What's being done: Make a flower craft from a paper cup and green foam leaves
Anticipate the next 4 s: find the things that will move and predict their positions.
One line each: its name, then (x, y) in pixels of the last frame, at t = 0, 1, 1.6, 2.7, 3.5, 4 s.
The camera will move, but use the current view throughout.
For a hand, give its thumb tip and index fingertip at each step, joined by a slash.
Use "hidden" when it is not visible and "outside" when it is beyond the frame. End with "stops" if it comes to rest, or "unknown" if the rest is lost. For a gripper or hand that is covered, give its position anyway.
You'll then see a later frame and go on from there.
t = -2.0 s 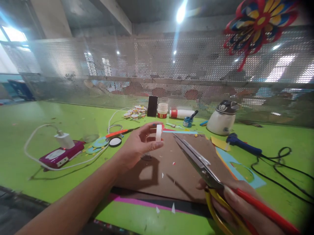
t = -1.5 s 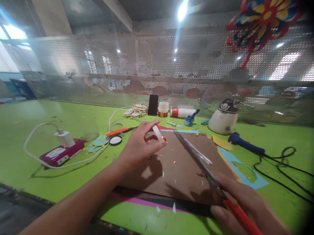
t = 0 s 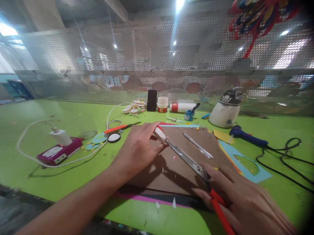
large scissors with red and yellow handles: (205, 177) (206, 176) (207, 177) (206, 176) (207, 178) (210, 182)
left hand: (165, 143)/(162, 124) (167, 145)/(164, 124) (169, 145)/(164, 124) (171, 146)/(169, 131) (174, 148)/(169, 132) (167, 146)/(167, 126)
right hand: (202, 189)/(198, 171) (212, 190)/(201, 168) (214, 190)/(202, 170) (205, 190)/(200, 171) (217, 194)/(200, 170) (215, 194)/(203, 189)

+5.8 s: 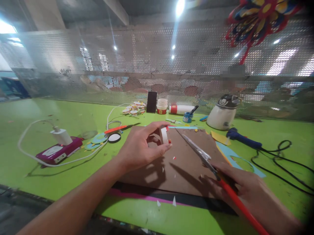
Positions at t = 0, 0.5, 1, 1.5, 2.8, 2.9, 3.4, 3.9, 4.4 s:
white and red cut paper cup base: (164, 136) (166, 136) (157, 147) (156, 151) (161, 151) stops
large scissors with red and yellow handles: hidden (220, 170) (216, 166) (210, 172) (211, 174) (211, 174) (210, 172) stops
left hand: (171, 147)/(170, 126) (170, 144)/(174, 125) (153, 123)/(171, 153) (156, 124)/(167, 160) (156, 128)/(174, 158) stops

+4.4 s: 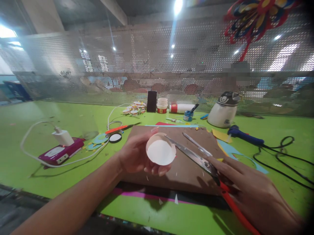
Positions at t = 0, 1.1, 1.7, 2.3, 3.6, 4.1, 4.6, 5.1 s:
white and red cut paper cup base: (161, 149) (156, 140) (163, 131) (158, 126) (161, 131) (162, 132) stops
large scissors with red and yellow handles: (211, 169) (212, 160) (206, 165) (208, 168) (205, 170) (207, 170) stops
left hand: (156, 126)/(175, 157) (150, 122)/(170, 138) (168, 143)/(167, 119) (163, 137)/(158, 116) (168, 142)/(163, 123) (168, 142)/(164, 120) (171, 144)/(166, 123) (173, 144)/(167, 123)
right hand: (223, 178)/(204, 162) (215, 170)/(206, 158) (213, 174)/(201, 162) (213, 178)/(202, 160) (218, 180)/(202, 174) (215, 178)/(199, 164) (216, 176)/(201, 160) (217, 175)/(203, 161)

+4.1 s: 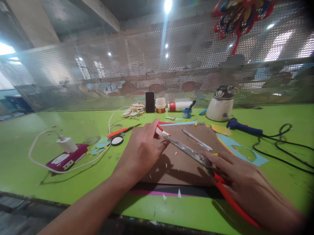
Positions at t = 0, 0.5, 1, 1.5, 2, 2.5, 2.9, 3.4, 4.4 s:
left hand: (167, 140)/(161, 119) (170, 141)/(164, 122) (172, 142)/(164, 122) (172, 141)/(163, 122) (170, 141)/(163, 122) (168, 141)/(163, 122) (168, 142)/(162, 122) (166, 142)/(164, 122) (170, 140)/(168, 120)
right hand: (215, 170)/(199, 158) (216, 169)/(201, 155) (217, 168)/(203, 155) (221, 173)/(203, 156) (224, 172)/(204, 157) (218, 173)/(203, 156) (221, 176)/(202, 158) (220, 170)/(204, 156) (210, 166)/(205, 160)

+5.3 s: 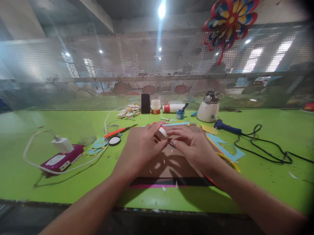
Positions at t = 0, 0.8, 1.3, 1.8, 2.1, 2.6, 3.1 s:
white and red cut paper cup base: (163, 133) (173, 140) (169, 145) (174, 145) (177, 141) (172, 133) (172, 133)
left hand: (166, 139)/(166, 123) (180, 151)/(179, 131) unknown
right hand: (171, 140)/(164, 136) (178, 148)/(177, 146) (187, 155)/(180, 155) (189, 151)/(184, 153) (187, 150)/(184, 148) (182, 146)/(182, 142) (180, 143)/(181, 142)

